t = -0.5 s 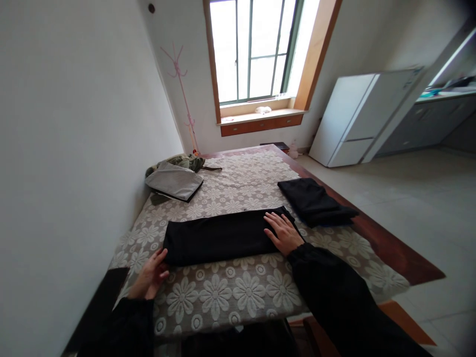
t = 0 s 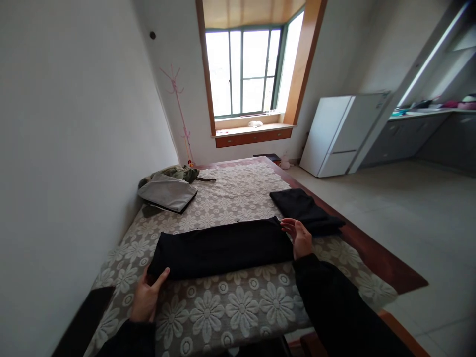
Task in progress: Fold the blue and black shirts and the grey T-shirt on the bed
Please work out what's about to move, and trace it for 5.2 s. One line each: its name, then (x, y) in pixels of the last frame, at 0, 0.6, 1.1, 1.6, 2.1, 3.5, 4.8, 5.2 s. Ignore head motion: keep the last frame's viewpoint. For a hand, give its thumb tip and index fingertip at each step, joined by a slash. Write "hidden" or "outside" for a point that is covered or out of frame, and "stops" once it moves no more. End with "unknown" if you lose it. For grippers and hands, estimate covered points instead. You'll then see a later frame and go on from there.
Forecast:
black shirt with white trim: (222, 248) (232, 245) (253, 236) (256, 242) stops
left hand: (168, 266)/(163, 256) (199, 232)/(194, 225) (264, 262)/(268, 245) (229, 266)/(246, 245) (229, 268)/(249, 251) (230, 269)/(239, 265) (230, 272)/(239, 267) (231, 270)/(238, 269)
right hand: (296, 220)/(286, 221) (299, 221)/(270, 214) (276, 229)/(269, 217) (277, 237)/(271, 216) (278, 236)/(273, 219) (287, 239)/(283, 222) (294, 246)/(290, 232) (295, 246)/(290, 232)

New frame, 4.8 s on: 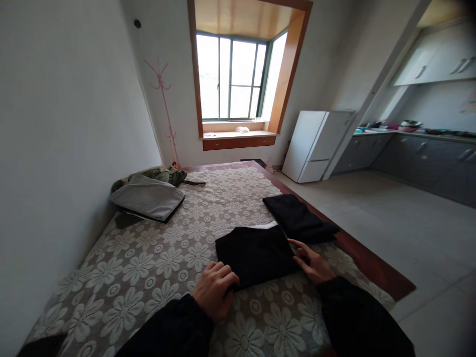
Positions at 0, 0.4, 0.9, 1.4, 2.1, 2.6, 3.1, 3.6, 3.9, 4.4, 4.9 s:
black shirt with white trim: (255, 254) (253, 253) (256, 254) (257, 253) (249, 256) (254, 251) (241, 259) (238, 260) (251, 256) stops
left hand: (229, 298)/(239, 291) (230, 295)/(238, 293) (232, 292)/(241, 291) (235, 294)/(251, 277) (229, 295)/(223, 297) (230, 291)/(222, 301) (231, 293)/(223, 302) (231, 296)/(224, 305) (225, 293)/(220, 304) (232, 282)/(223, 298) (229, 283)/(222, 298)
right hand: (295, 258)/(288, 242) (296, 259)/(288, 242) (295, 258)/(289, 241) (295, 255)/(289, 243) (252, 256)/(244, 240) (246, 290)/(238, 268) (221, 243)/(221, 232) (217, 238)/(221, 236) (231, 254)/(232, 252) (235, 291)/(238, 289) (285, 273)/(272, 265)

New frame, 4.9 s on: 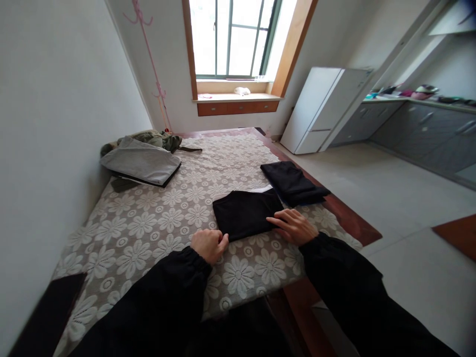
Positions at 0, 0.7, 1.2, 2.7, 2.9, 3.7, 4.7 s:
left hand: (226, 234)/(219, 246) (228, 234)/(220, 246) (230, 233)/(220, 247) (229, 234)/(218, 242) (228, 235)/(218, 243) (230, 236)/(221, 249) (212, 230)/(216, 221)
right hand: (275, 226)/(265, 220) (285, 222)/(272, 220) (261, 216)/(265, 220) (210, 217)/(222, 216) (213, 224)/(222, 222) (225, 225)/(229, 227) (271, 205)/(273, 200)

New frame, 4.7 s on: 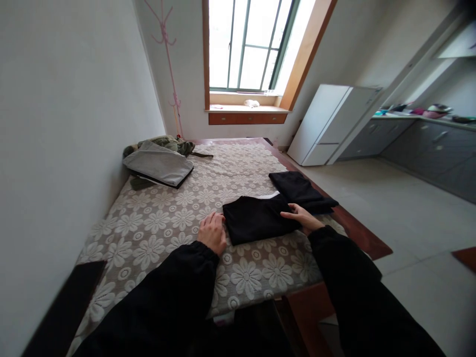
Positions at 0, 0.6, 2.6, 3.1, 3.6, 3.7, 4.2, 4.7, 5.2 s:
black shirt with white trim: (260, 217) (260, 216) (261, 214) (307, 143) (307, 176) (307, 186) stops
right hand: (280, 212)/(282, 207) (279, 208)/(278, 203) (280, 207)/(284, 205) (321, 142)/(322, 137) unknown

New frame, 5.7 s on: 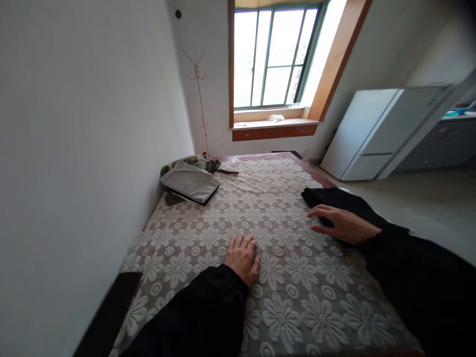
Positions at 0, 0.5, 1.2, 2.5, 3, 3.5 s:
grey T-shirt: (190, 182) (196, 180) (206, 172) (269, 240) (284, 263) outside
left hand: (260, 259)/(259, 244) (210, 208)/(209, 202) (211, 189)/(211, 182) (283, 306)/(282, 304) (261, 253)/(266, 244) (241, 319)/(247, 303)
right hand: (312, 228)/(308, 221) (260, 230)/(260, 233) (260, 225)/(259, 227) (286, 287)/(270, 284) (296, 291)/(304, 293) (335, 282)/(325, 260)

